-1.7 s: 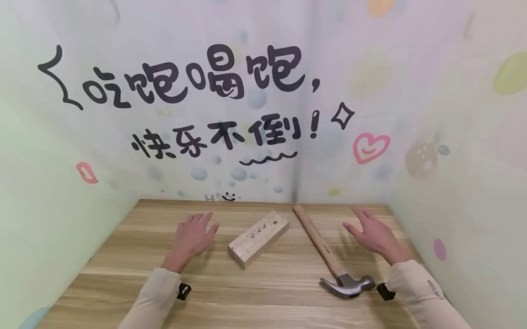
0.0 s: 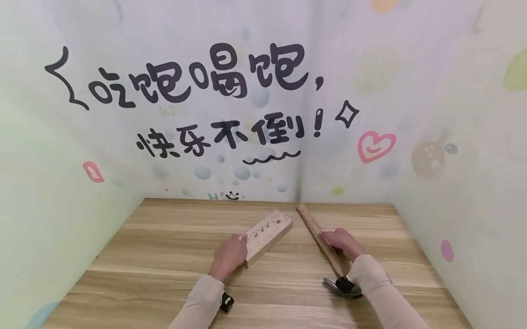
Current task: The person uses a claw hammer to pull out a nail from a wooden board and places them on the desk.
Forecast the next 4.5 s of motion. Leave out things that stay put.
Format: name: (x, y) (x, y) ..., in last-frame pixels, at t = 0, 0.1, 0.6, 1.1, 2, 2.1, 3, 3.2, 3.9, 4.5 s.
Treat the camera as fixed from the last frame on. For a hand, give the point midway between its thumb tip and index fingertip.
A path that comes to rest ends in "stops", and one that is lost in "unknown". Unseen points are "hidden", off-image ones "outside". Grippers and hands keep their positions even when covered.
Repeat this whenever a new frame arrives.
claw hammer with wooden handle: (329, 253) (329, 253) (330, 251) (332, 247) (341, 243) (341, 243) (349, 242) (351, 242) (335, 237) (302, 230)
wooden board: (263, 236) (263, 236) (266, 237) (269, 240) (276, 245) (276, 245) (280, 254) (279, 255) (280, 259) (283, 261)
left hand: (239, 238) (240, 239) (241, 236) (243, 232) (248, 231) (249, 230) (257, 229) (258, 227) (266, 228) (269, 227)
right hand: (323, 239) (324, 238) (323, 240) (325, 240) (326, 223) (327, 222) (338, 226) (339, 230) (323, 232) (286, 225)

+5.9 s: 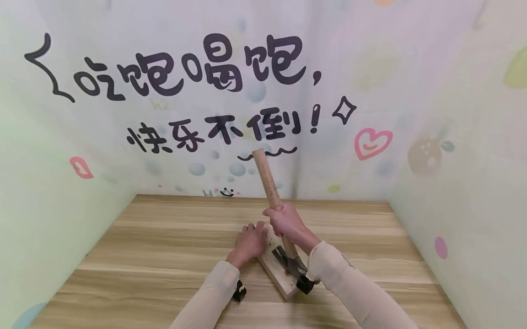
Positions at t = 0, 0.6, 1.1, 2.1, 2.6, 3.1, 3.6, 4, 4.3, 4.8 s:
claw hammer with wooden handle: (282, 225) (281, 226) (284, 227) (303, 238) (306, 236) (309, 229) (310, 223) stops
small metal nail: (279, 256) (279, 256) (279, 256) (286, 254) (288, 255) (288, 248) (284, 246) (285, 246) (281, 245) (279, 248)
left hand: (265, 227) (264, 226) (264, 226) (265, 226) (265, 225) (265, 223) (270, 223) (276, 238) (278, 247) (278, 256)
right hand: (265, 215) (265, 219) (268, 220) (286, 233) (291, 232) (295, 224) (296, 218) stops

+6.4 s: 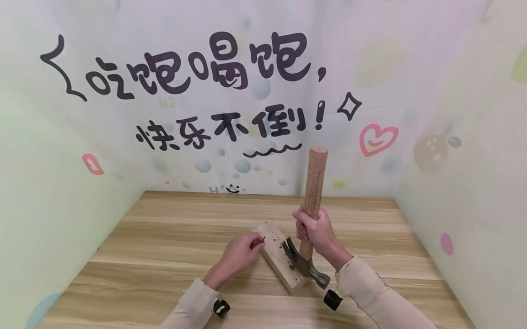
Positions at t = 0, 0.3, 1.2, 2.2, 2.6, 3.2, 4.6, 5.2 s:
claw hammer with wooden handle: (310, 222) (309, 222) (304, 222) (303, 222) (302, 222) (299, 222) (281, 217) (276, 214)
small metal nail: (263, 239) (257, 241) (239, 248) (238, 252) hidden hidden hidden hidden
left hand: (264, 246) (258, 249) (238, 255) (237, 257) (238, 250) (258, 225) (262, 227) (262, 228)
right hand: (296, 217) (295, 219) (290, 221) (289, 221) (287, 221) (285, 221) (266, 213) (261, 208)

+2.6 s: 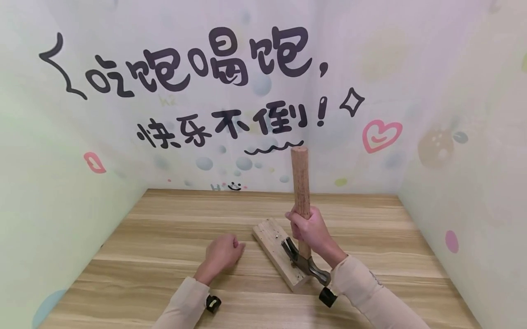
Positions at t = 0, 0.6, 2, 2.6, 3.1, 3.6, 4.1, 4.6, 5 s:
claw hammer with wooden handle: (303, 220) (300, 221) (283, 215) (277, 212) (280, 211) (281, 213) (282, 214) (285, 218) (292, 222)
left hand: (239, 248) (260, 223) stops
right hand: (289, 219) (286, 219) (267, 212) (262, 207) (264, 205) (266, 206) (268, 208) (271, 212) (278, 215)

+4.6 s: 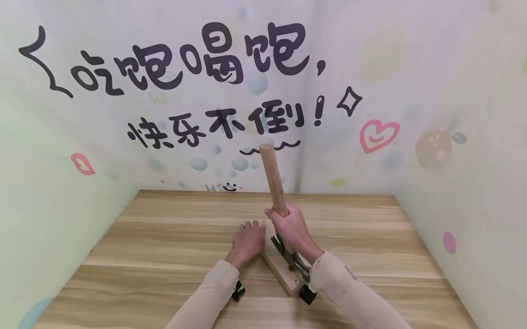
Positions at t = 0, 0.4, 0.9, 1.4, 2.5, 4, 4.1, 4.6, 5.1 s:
claw hammer with wooden handle: (282, 221) (290, 225) (309, 228) (321, 229) (322, 228) (333, 222) (333, 222) (332, 224) (326, 227)
small metal nail: (278, 244) (280, 243) (284, 240) (287, 239) (286, 240) (291, 243) (291, 243) (288, 245) (284, 245)
left hand: (260, 227) (260, 227) (261, 226) (261, 225) (259, 226) (263, 235) (265, 236) (284, 246) (285, 254)
right hand: (267, 214) (275, 218) (294, 224) (308, 224) (311, 222) (320, 218) (320, 219) (318, 220) (313, 222)

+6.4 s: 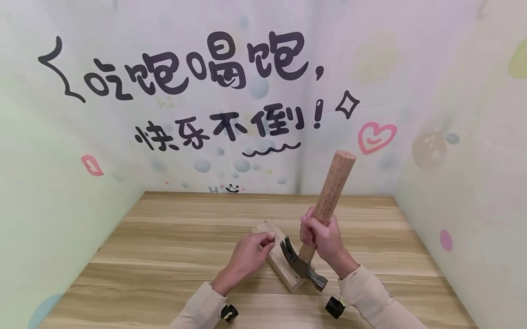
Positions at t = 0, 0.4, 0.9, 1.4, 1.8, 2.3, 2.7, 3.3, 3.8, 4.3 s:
small metal nail: (273, 238) (264, 236) (249, 235) (234, 238) (231, 244) (231, 247) (231, 248) (230, 249) (229, 249) hidden
left hand: (274, 244) (264, 241) (250, 242) (235, 244) (231, 250) (230, 253) (230, 254) (228, 255) (230, 247) (241, 237)

